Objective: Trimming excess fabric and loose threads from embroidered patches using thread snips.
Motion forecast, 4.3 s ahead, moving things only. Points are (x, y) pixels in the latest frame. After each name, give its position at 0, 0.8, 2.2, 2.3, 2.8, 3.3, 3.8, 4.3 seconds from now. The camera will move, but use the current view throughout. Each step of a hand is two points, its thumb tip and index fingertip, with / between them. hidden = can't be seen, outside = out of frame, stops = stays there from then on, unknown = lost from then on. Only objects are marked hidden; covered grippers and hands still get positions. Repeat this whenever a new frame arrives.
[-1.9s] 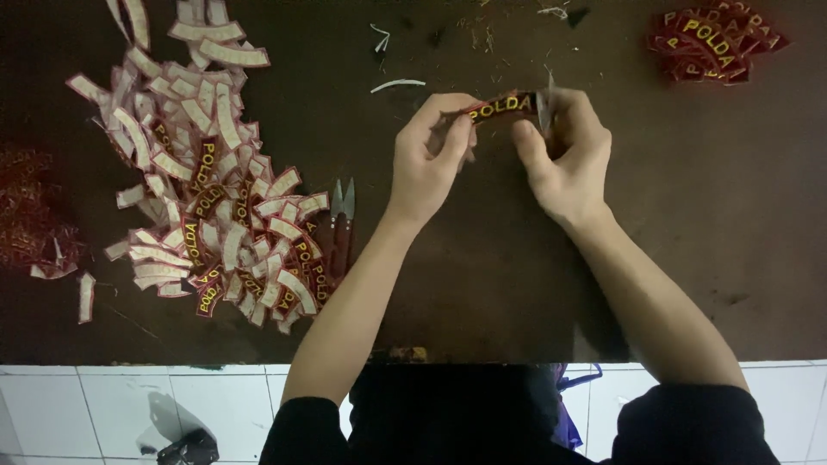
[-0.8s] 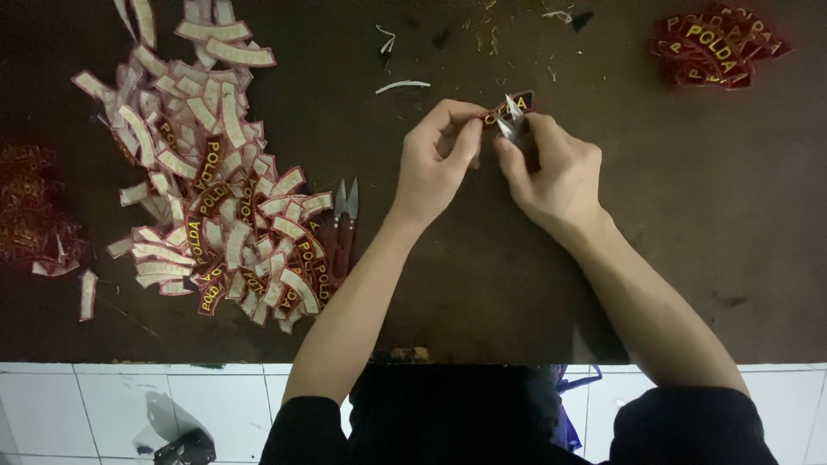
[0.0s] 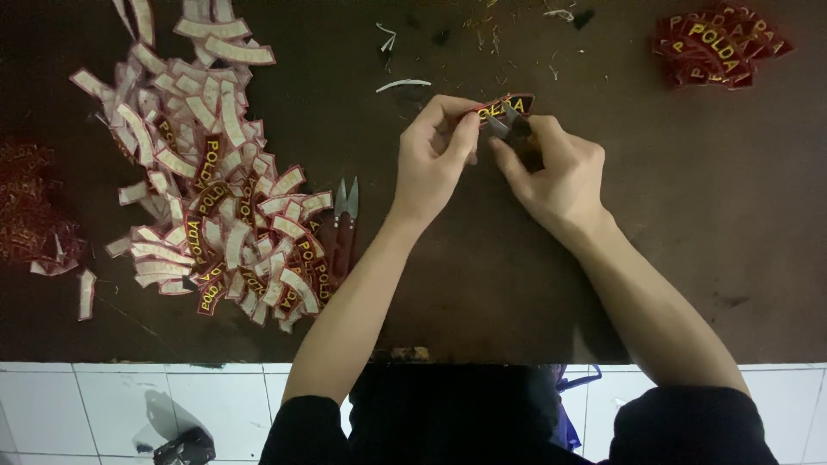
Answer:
right hand: (496, 140)/(524, 135) (500, 140)/(521, 138) (504, 135)/(527, 121) (506, 135)/(524, 123) (503, 136)/(523, 122) (491, 141)/(517, 123) (498, 140)/(509, 125) (490, 146)/(509, 120)

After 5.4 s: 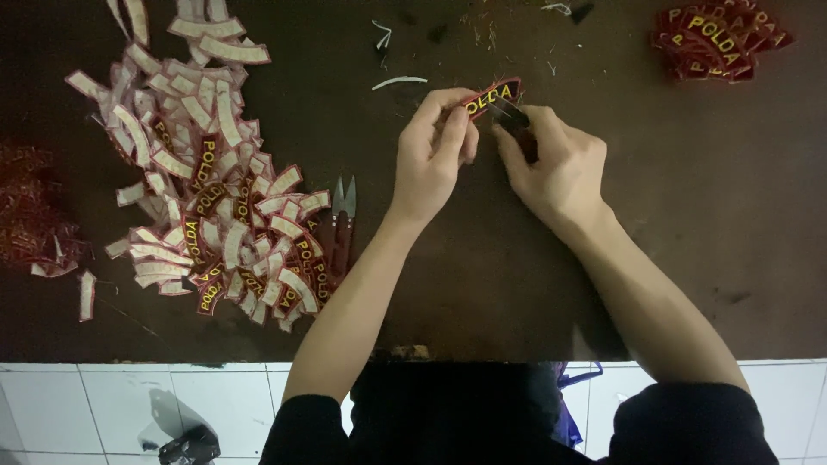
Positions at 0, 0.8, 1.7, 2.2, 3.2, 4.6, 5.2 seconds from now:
metal thread snips: (513, 119) (531, 139) (538, 122) (527, 123) (619, 88) (572, 105) (578, 102)
red POLDA patch: (488, 99) (493, 106) (503, 127) (491, 138) (550, 85) hidden (719, 35)
red POLDA patch: hidden hidden hidden hidden hidden (518, 113) (497, 113)
left hand: (463, 112)/(481, 102) (475, 119)/(492, 103) (504, 135)/(507, 116) (495, 137)/(491, 136) (472, 140)/(503, 155) (511, 127)/(510, 127) (493, 122)/(482, 134)
right hand: (502, 127)/(518, 118) (504, 135)/(533, 118) (519, 126)/(521, 121) (518, 131)/(521, 141) (587, 85)/(577, 96) (530, 101)/(565, 130) (531, 113)/(535, 90)

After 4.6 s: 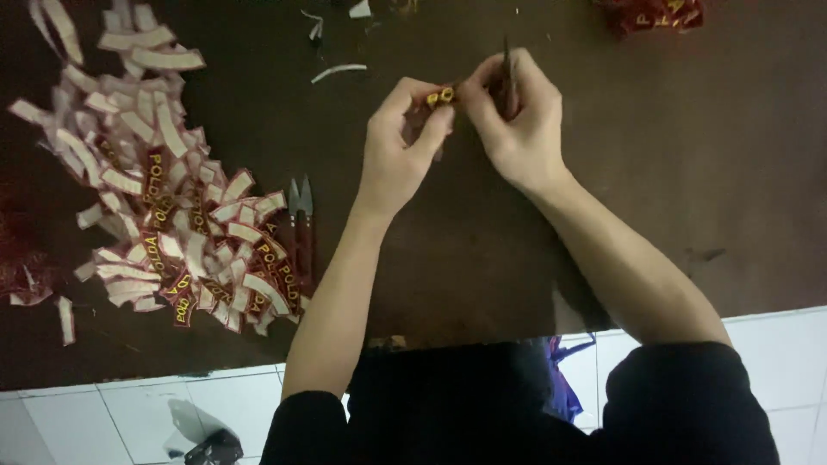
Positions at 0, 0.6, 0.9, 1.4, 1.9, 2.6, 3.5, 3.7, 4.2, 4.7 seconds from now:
metal thread snips: (509, 80) (515, 76) (500, 89) (475, 101) (476, 100) (469, 100) (458, 105) (456, 107) (458, 104) (466, 98)
red POLDA patch: (455, 94) (434, 98) (438, 96) (422, 75) (426, 79) (423, 82) (416, 88) stops
left hand: (449, 110)/(449, 111) (430, 107)/(420, 121) (428, 97)/(430, 109) (405, 86)/(420, 76) (412, 94)/(427, 75) (423, 94)/(428, 80) (414, 96)/(424, 98) (411, 91)/(423, 91) (414, 91)/(425, 90) (416, 96)/(432, 80)
right hand: (466, 81)/(505, 108) (469, 93)/(472, 69) (462, 100)/(476, 78) (460, 115)/(479, 94) (460, 113)/(480, 95) (456, 114)/(476, 93) (455, 116)/(458, 108) (453, 122)/(458, 106) (454, 114)/(460, 109) (458, 110)/(467, 100)

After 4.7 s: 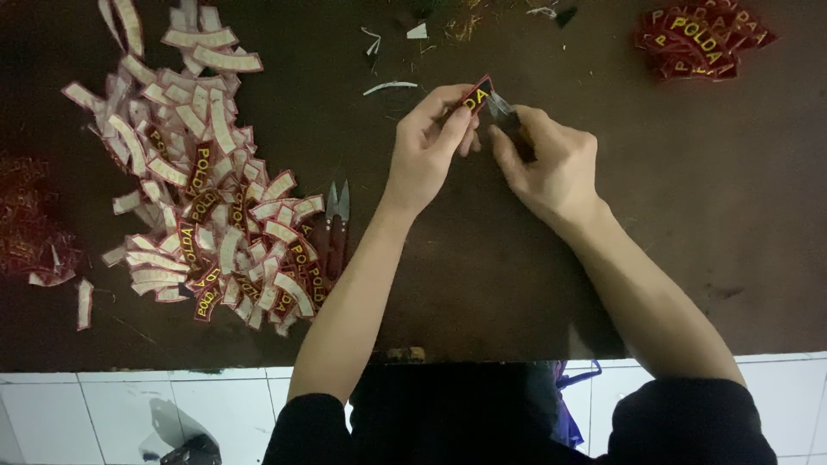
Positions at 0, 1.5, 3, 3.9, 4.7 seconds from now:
metal thread snips: (508, 119) (543, 117) (511, 118) (498, 122) (510, 126)
red POLDA patch: (468, 105) (501, 114) (487, 93) (490, 97) (483, 93)
left hand: (467, 113)/(483, 100) (486, 125)/(492, 120) (464, 108)/(473, 103) (470, 115)/(476, 118) (461, 106)/(467, 106)
right hand: (500, 130)/(508, 121) (507, 115)/(510, 97) (498, 132)/(517, 105) (494, 130)/(506, 129) (490, 139)/(513, 125)

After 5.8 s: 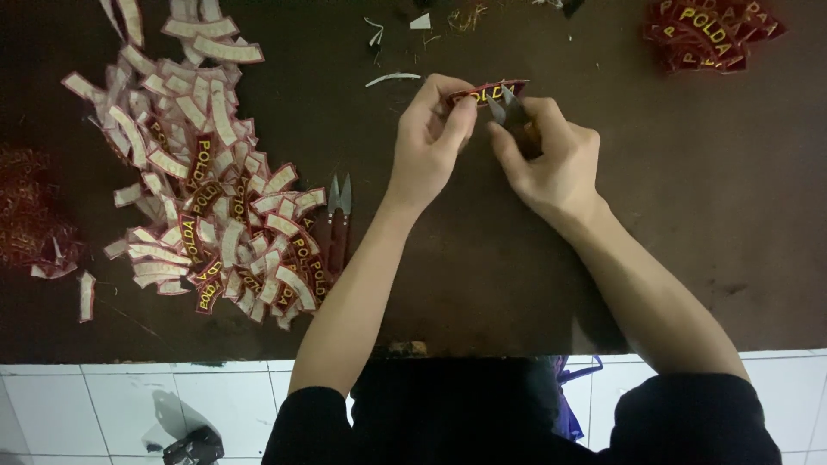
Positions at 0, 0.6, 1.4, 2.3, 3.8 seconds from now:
metal thread snips: (513, 115) (512, 115) (535, 109) (507, 114) (604, 92)
red POLDA patch: (490, 93) (494, 87) (507, 80) (508, 89) (730, 10)
left hand: (472, 104)/(476, 105) (472, 106)/(477, 115) (475, 100)/(488, 76) (478, 109)/(489, 112) (458, 114)/(475, 88)
right hand: (496, 127)/(517, 114) (496, 128)/(515, 111) (518, 118)/(532, 104) (487, 130)/(512, 105) (588, 70)/(607, 22)

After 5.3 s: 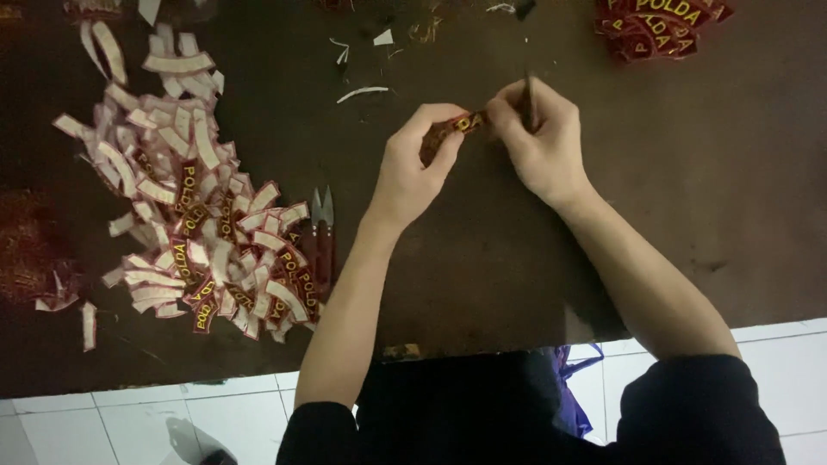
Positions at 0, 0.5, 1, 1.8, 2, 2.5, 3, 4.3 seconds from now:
metal thread snips: (530, 103) (507, 117) (501, 138) (541, 105) (487, 117) (487, 113) (479, 123) (512, 127)
red POLDA patch: (465, 124) (463, 97) (482, 105) (474, 102) (467, 89) (478, 95) (464, 86) (480, 98)
left hand: (460, 134)/(466, 118) (428, 106)/(443, 98) (460, 121)/(467, 110) (447, 118)/(459, 117) (442, 114)/(453, 102) (457, 123)/(463, 117) (445, 118)/(450, 107) (459, 121)/(463, 111)
right hand: (496, 102)/(496, 119) (482, 131)/(511, 106) (490, 129)/(487, 106) (522, 93)/(536, 118) (471, 129)/(490, 106) (479, 125)/(483, 115) (463, 138)/(486, 116) (484, 122)/(495, 98)

